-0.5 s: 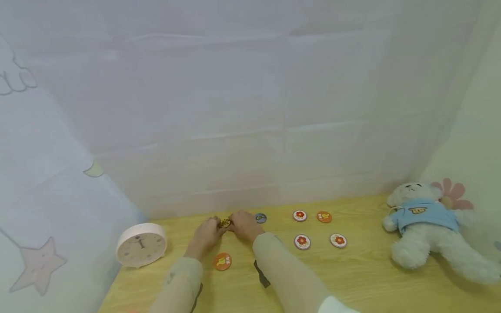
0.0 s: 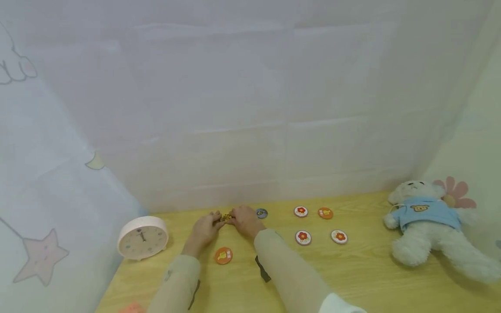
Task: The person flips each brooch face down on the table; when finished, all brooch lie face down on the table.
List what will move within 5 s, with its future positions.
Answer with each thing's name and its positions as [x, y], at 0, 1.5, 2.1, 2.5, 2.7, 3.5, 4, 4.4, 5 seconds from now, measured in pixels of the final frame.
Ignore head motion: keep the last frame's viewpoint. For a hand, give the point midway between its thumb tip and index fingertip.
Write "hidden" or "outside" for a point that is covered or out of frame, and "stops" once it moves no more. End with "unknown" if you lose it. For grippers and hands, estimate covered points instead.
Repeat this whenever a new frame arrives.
left hand: [217, 218] [216, 214] [219, 216] [219, 217] [219, 217] [242, 206] [250, 214] [250, 222] [253, 215]
right hand: [223, 222] [222, 215] [222, 220] [224, 220] [224, 221] [249, 209] [259, 216] [258, 220] [255, 218]

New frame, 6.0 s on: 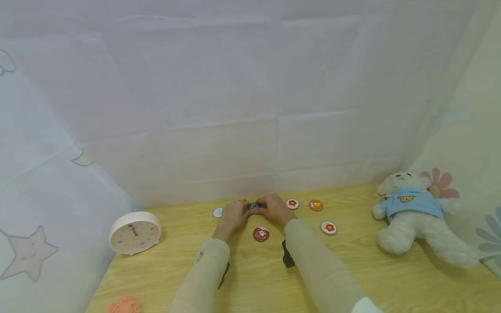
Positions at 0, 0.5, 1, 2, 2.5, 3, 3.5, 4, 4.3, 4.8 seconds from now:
left hand: [246, 208] [248, 207] [247, 208] [246, 205] [245, 208] [245, 210] [258, 198] [274, 211] [276, 212] [279, 209]
right hand: [248, 208] [250, 207] [250, 206] [251, 205] [251, 208] [250, 210] [273, 201] [281, 206] [287, 208] [286, 206]

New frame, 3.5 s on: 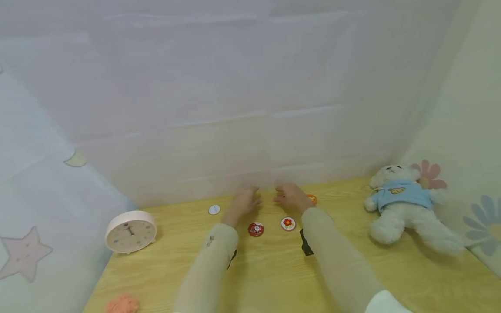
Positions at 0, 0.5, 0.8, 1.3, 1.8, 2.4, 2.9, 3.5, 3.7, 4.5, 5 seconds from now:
left hand: [253, 194] [268, 207] [271, 207] [274, 205] [275, 203] [275, 204] [275, 204] [274, 201] [274, 200] [273, 196] [272, 200]
right hand: [268, 197] [276, 202] [281, 204] [280, 202] [280, 202] [279, 204] [280, 203] [279, 201] [279, 199] [280, 198] [276, 199]

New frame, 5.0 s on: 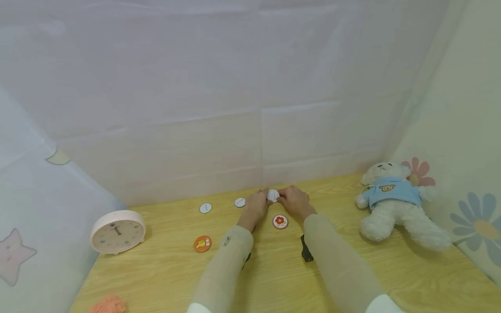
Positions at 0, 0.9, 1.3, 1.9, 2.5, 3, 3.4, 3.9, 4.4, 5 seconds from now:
left hand: [265, 198] [264, 202] [265, 198] [287, 194] [295, 199] [295, 199] [295, 201] [293, 202] [294, 201] [295, 191]
right hand: [269, 197] [269, 198] [275, 197] [301, 194] [305, 195] [305, 196] [302, 196] stops

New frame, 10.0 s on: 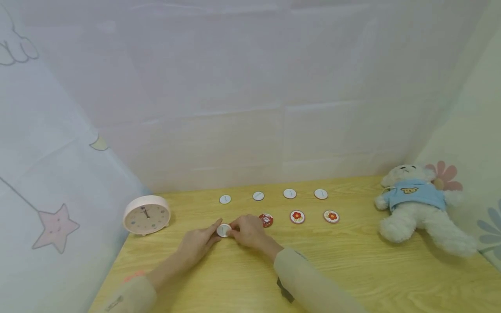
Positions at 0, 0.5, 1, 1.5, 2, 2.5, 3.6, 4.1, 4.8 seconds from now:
left hand: [215, 229] [216, 227] [217, 228] [217, 230] [217, 230] [218, 230] [261, 224] [259, 222] [257, 221]
right hand: [220, 231] [219, 226] [221, 229] [221, 229] [222, 229] [223, 228] [270, 223] [264, 224] [263, 221]

